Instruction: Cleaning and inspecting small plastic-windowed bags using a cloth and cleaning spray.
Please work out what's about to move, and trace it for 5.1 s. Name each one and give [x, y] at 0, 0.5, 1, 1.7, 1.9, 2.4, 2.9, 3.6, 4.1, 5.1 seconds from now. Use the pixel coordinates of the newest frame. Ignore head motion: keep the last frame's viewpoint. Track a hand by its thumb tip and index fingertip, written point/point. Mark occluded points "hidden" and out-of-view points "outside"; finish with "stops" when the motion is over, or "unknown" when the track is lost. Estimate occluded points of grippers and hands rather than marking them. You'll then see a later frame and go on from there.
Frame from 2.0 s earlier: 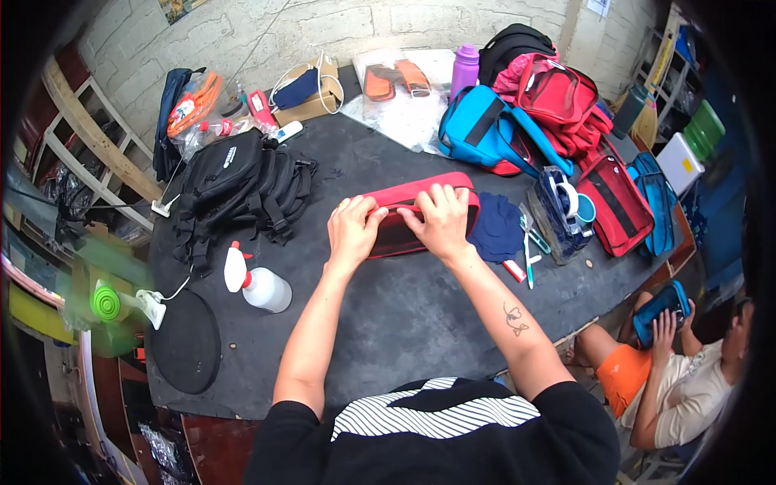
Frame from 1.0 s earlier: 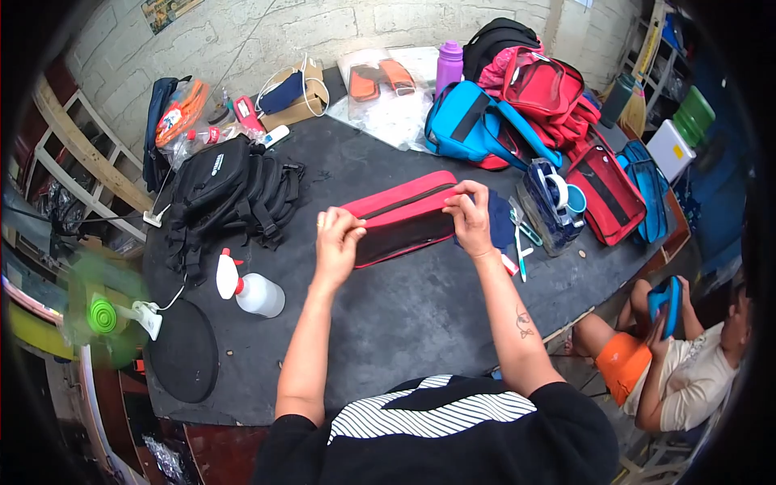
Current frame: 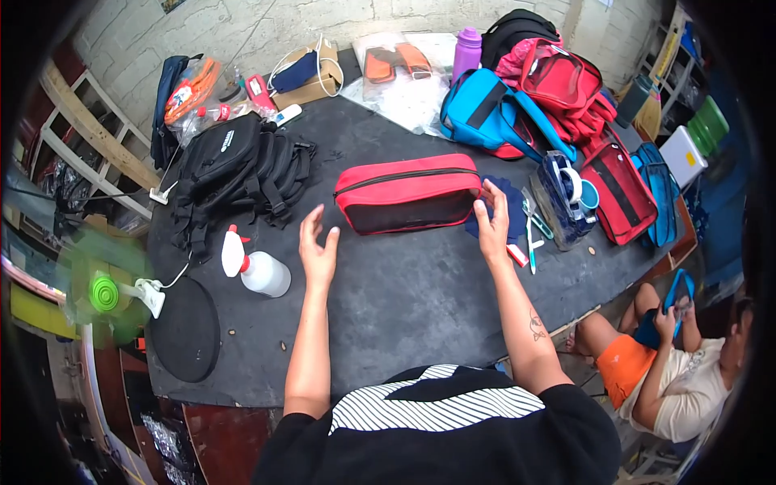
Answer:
red zip pouch with clear window: [409, 194] [407, 180] [410, 177] [412, 181] [411, 180] [405, 181] [400, 179] [397, 165] [399, 222] [426, 281]
left hand: [336, 229]/[320, 208] [375, 214]/[341, 174] [380, 194]/[368, 188] [383, 197]/[372, 195] [376, 188]/[367, 186] [325, 195]/[325, 174] [358, 226]/[341, 195] [341, 199]/[326, 181] [383, 251]/[374, 236] [398, 263]/[384, 255]
right hand: [475, 202]/[487, 180] [467, 159]/[464, 138] [412, 192]/[411, 175] [442, 166]/[453, 161] [442, 162]/[455, 164] [493, 157]/[461, 147] [453, 197]/[461, 186] [469, 181]/[471, 174] [445, 229]/[449, 213] [431, 273]/[429, 259]

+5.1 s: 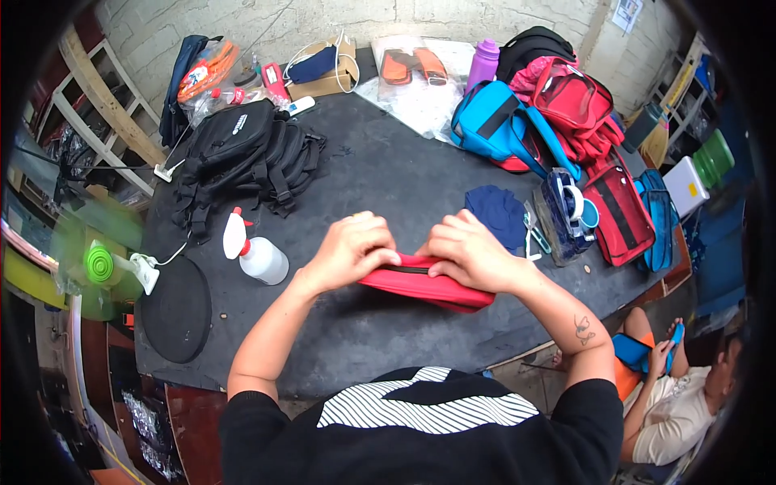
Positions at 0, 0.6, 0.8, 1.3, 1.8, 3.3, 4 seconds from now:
red zip pouch with clear window: [424, 281] [400, 194] [406, 193] [411, 181] [417, 194] [422, 195] [427, 203]
left hand: [399, 260]/[386, 252] [396, 272]/[384, 245] [323, 210]/[314, 205] [347, 199]/[342, 184] [368, 172]/[366, 175] [440, 127]/[432, 126] [391, 191]/[380, 188]
right hand: [431, 273]/[430, 259] [454, 246]/[444, 230] [474, 199]/[477, 188] [456, 203]/[469, 163] [467, 193]/[465, 179] [470, 204]/[488, 181] [444, 204]/[457, 206]

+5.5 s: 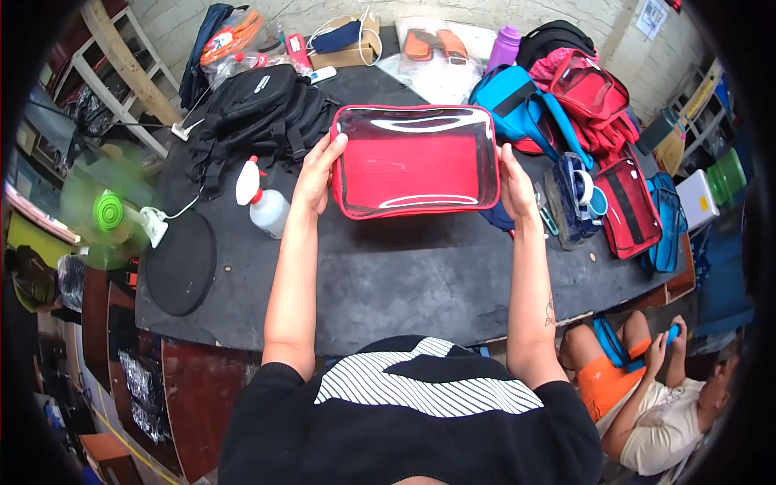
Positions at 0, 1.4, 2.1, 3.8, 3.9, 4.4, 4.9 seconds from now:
red zip pouch with clear window: [415, 161] [430, 183] [322, 269] [233, 279] stops
red zip pouch with clear window: [589, 89] [589, 89] [589, 89] [403, 164] [401, 171] [414, 132] [412, 184]
dark blue cloth: [498, 215] [498, 215] [498, 215] [498, 215] [498, 215] [498, 215] [486, 172]
left hand: [342, 137]/[349, 130] [407, 196]/[323, 126] [258, 302]/[231, 244] [368, 172]/[355, 159] [374, 176]/[356, 164] [382, 162]/[381, 151] [388, 209]/[384, 183]
right hand: [506, 145]/[477, 144] [486, 180]/[463, 179] [428, 213]/[408, 194] [447, 193]/[448, 184] [458, 212]/[459, 203] [513, 210]/[517, 201] [490, 172]/[500, 165]

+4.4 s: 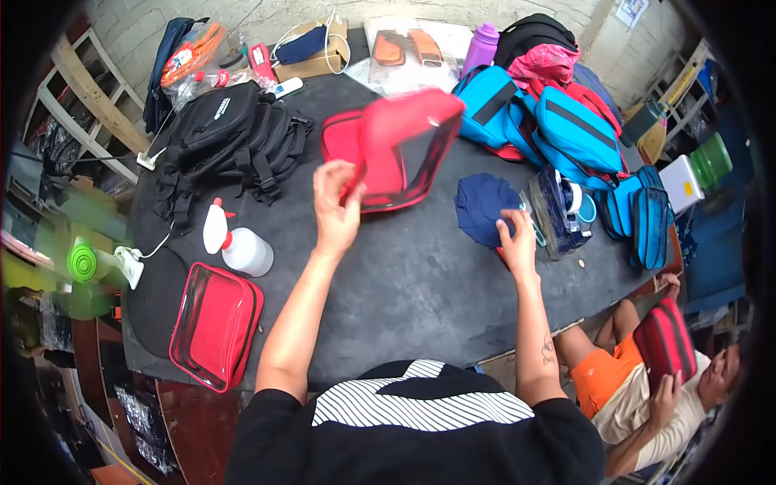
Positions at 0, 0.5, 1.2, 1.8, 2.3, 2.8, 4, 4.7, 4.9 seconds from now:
red zip pouch with clear window: [390, 152] [390, 205] [397, 209] [401, 210] stops
dark blue cloth: [487, 207] [471, 191] [400, 251] [435, 220] [486, 230] [458, 223] [427, 248] [412, 266] [427, 307]
white spray bottle with red nozzle: [242, 246] [242, 246] [242, 246] [242, 246] [296, 273] [267, 219] [267, 212] stops
left hand: [357, 189]/[355, 178] [368, 233]/[361, 206] [360, 230]/[369, 206] [265, 249]/[216, 250] [340, 283]/[356, 261] [260, 194]/[237, 175] [364, 239]/[367, 214] stops
right hand: [500, 224]/[503, 214] [474, 187]/[485, 178] [393, 264]/[392, 231] [441, 204]/[446, 184] [491, 217]/[491, 200] [463, 209]/[464, 193] [409, 230]/[432, 208] [382, 276]/[377, 249] [417, 341]/[404, 317]

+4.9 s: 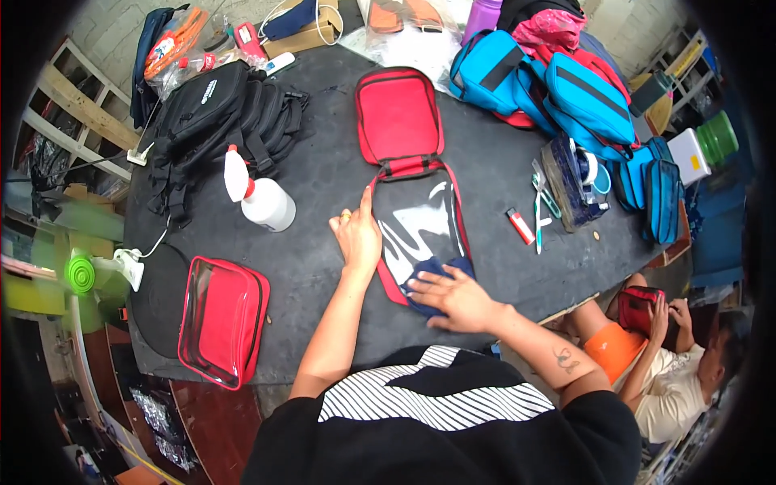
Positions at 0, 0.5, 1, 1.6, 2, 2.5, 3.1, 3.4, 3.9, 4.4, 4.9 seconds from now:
red zip pouch with clear window: [410, 182] [432, 176] [394, 186] [401, 183] [401, 183] [401, 183] [400, 186] [397, 183] stops
dark blue cloth: [440, 286] [548, 101] [394, 162] [513, 223] [490, 220] [481, 205] [396, 159] [412, 199] [419, 161] [401, 180] [466, 219]
white spray bottle with red nozzle: [263, 199] [263, 199] [263, 199] [263, 199] [305, 243] [268, 183] stops
left hand: [366, 217]/[366, 189] [393, 188]/[386, 180] [359, 194]/[351, 194] [257, 187]/[211, 187] [336, 239]/[341, 216] [257, 178]/[208, 174] [367, 208]/[360, 195] [365, 210]/[358, 196] [367, 208]/[359, 191] [366, 209]/[357, 193] [364, 204]/[353, 187]
right hand: [432, 322]/[417, 298] [533, 99]/[544, 87] [370, 172]/[369, 145] [518, 210]/[514, 193] [495, 211]/[490, 192] [483, 189]/[478, 170] [372, 171]/[371, 143] [381, 199]/[395, 170] [388, 156]/[410, 132] [371, 187]/[365, 160] [456, 245]/[425, 222]

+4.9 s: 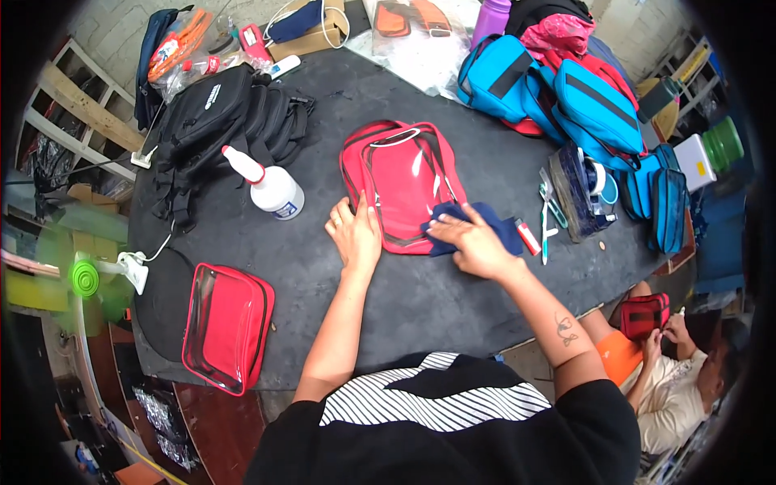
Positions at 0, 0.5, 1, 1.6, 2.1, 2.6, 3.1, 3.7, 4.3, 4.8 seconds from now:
red zip pouch with clear window: [403, 188] [410, 187] [441, 218] [441, 223] [433, 215] [432, 213] [432, 215] [427, 215] [424, 215] [417, 216]
dark blue cloth: [473, 228] [508, 170] stops
green thread snips: [557, 211] [557, 211] [557, 211] [557, 211] [557, 217] [465, 199] [458, 202] [443, 221] [428, 232] [414, 233]
left hand: [371, 211]/[360, 194] [383, 201]/[365, 178] [426, 291]/[446, 291] [418, 235]/[432, 232] [412, 232]/[417, 224] [414, 234]/[418, 223] [421, 232]/[422, 228] [413, 227]/[413, 222] [410, 228]/[412, 224] [398, 225]/[400, 223]
right hand: [463, 255]/[432, 231] [527, 207]/[529, 195] [541, 239]/[547, 229] [538, 240]/[541, 234] [557, 216]/[562, 208] [436, 223]/[473, 193] [434, 230]/[469, 196] [444, 235]/[459, 208] [435, 235]/[437, 234] [419, 242]/[422, 234]

